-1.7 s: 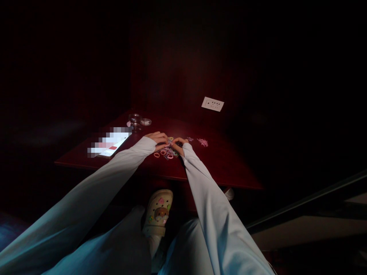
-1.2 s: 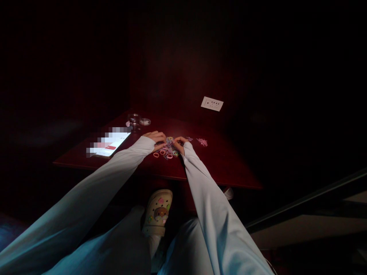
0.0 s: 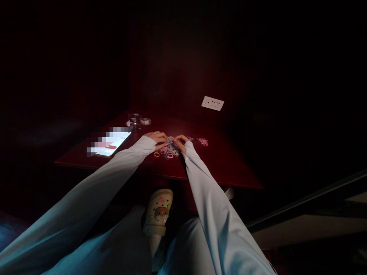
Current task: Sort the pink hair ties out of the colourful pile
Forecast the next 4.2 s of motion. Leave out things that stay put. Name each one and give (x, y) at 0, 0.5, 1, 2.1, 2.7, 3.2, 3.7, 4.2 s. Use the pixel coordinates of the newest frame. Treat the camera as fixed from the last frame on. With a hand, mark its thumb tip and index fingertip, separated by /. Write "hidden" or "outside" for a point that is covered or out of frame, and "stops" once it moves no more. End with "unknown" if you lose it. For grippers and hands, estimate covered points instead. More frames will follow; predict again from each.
small pink hair tie: (174, 141) (201, 137) (207, 141) (205, 141) hidden hidden hidden hidden
left hand: (167, 144)/(166, 145) (166, 142)/(165, 143) (164, 141)/(163, 143) (160, 143)/(157, 145) (162, 144)/(164, 143) (162, 144)/(164, 145) (162, 144)/(167, 145) (158, 139)/(163, 140)
right hand: (170, 135)/(174, 141) (201, 134)/(200, 138) (209, 138)/(207, 142) (207, 139)/(204, 143) (181, 134)/(175, 145) (177, 135)/(171, 142) (174, 138)/(170, 145) (185, 133)/(178, 144)

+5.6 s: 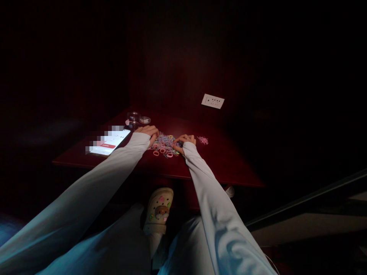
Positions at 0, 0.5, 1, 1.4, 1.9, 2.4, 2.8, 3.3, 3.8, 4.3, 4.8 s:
left hand: (154, 134)/(157, 137) (155, 135)/(157, 139) (155, 135)/(158, 139) (156, 136)/(158, 139) (156, 136)/(158, 140) (156, 136)/(160, 136) (157, 141)/(165, 142) (157, 140)/(167, 140) (160, 142)/(165, 144) stops
right hand: (170, 144)/(173, 143) (173, 138)/(174, 142) (178, 133)/(178, 139) (178, 134)/(178, 139) (178, 135)/(176, 135) (176, 136)/(174, 135) (176, 138)/(173, 135) (174, 137)/(169, 143) (171, 141)/(171, 140) stops

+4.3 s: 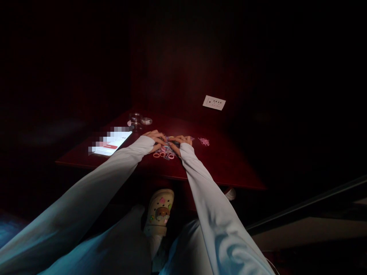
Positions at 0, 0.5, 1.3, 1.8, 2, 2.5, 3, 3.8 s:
right hand: (168, 143)/(168, 141) (170, 141)/(170, 142) (168, 140)/(167, 141) (169, 140)/(168, 141) (169, 139)/(168, 140) (169, 140)/(168, 140) (173, 136)/(171, 144) (169, 137)/(169, 140)

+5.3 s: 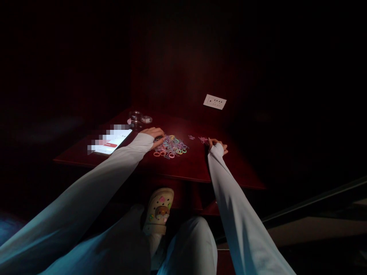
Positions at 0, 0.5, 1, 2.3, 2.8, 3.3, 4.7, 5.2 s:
right hand: (209, 137)/(207, 142) (208, 136)/(206, 140) (196, 132)/(196, 137) (173, 133)/(170, 141) (179, 131)/(174, 138) (172, 136)/(170, 140) (175, 139)/(173, 137) (173, 140)/(172, 138)

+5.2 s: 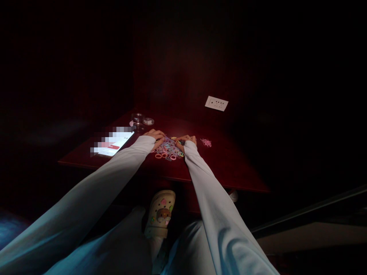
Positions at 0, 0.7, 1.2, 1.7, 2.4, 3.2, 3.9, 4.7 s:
small pink hair tie: hidden hidden hidden hidden (169, 141) (170, 139) (211, 141) (213, 141)
right hand: (174, 141)/(173, 140) (173, 141)/(174, 141) (168, 141)/(169, 141) (168, 141)/(170, 142) (167, 142)/(168, 142) (171, 140)/(169, 140) (212, 139)/(212, 140) (214, 140)/(213, 141)

